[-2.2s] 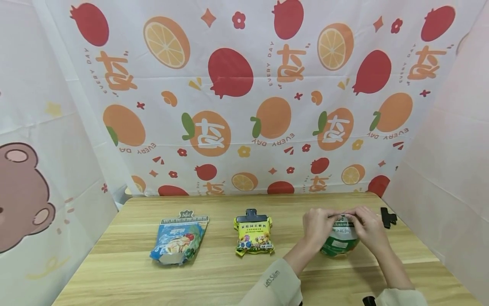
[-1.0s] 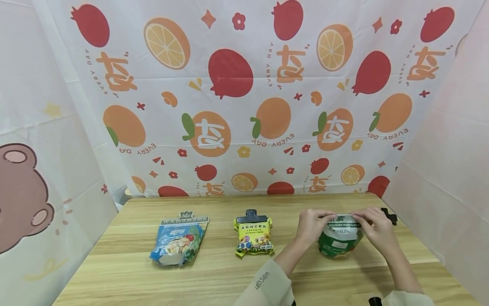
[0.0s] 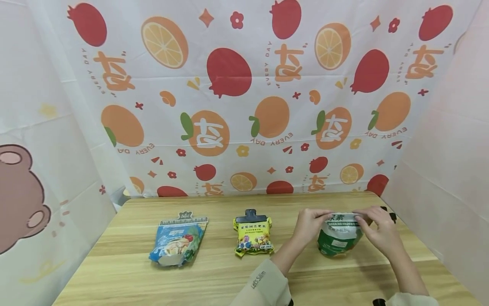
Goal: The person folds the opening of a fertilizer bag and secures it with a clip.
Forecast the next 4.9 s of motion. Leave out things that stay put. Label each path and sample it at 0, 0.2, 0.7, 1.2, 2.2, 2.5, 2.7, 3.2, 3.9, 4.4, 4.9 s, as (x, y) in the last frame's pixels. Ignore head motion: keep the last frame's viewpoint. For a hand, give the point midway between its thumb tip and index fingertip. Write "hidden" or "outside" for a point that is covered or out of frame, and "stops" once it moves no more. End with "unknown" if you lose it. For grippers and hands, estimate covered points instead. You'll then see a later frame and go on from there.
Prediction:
right hand: (344, 218) (336, 218) (334, 215) (330, 218) (342, 215) (344, 216) (343, 216) (352, 208) (372, 197) (371, 217) (370, 225)

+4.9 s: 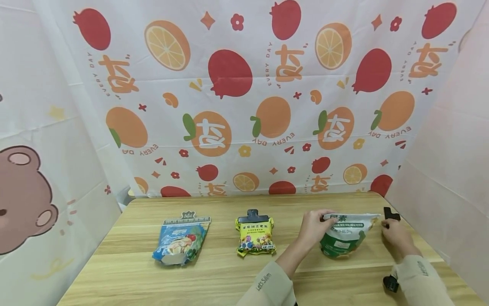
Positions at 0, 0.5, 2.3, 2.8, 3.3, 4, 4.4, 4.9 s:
black bag clip: (389, 215) (387, 218) (387, 222) hidden hidden (380, 183) (373, 185) (370, 193)
right hand: (373, 226) (375, 228) (385, 230) unknown

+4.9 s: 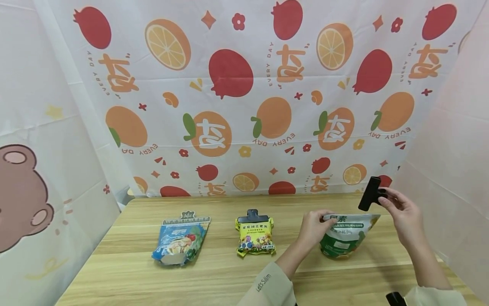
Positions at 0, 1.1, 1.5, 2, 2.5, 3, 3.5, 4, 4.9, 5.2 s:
black bag clip: (371, 194) (359, 207) (353, 209) (350, 211) (346, 211) (343, 215) (343, 216) (343, 216) (348, 216) (348, 216)
right hand: (368, 194) (357, 205) (349, 208) (343, 209) (338, 210) (337, 213) (335, 215) (335, 215) (356, 202) (359, 218)

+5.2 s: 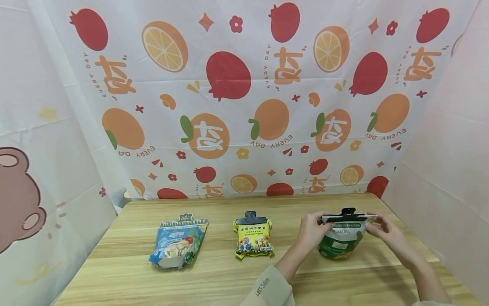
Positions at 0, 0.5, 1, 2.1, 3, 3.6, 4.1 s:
green and white fertilizer bag: (342, 236) (341, 237) (341, 234) (334, 224) (329, 227) (328, 233) (328, 234)
black bag clip: (346, 217) (346, 215) (345, 213) (332, 198) (321, 202) (318, 211) (317, 212)
left hand: (324, 221) (323, 220) (319, 233) (312, 230) (311, 232) stops
right hand: (357, 219) (344, 228) (343, 227) (335, 224) (330, 226) stops

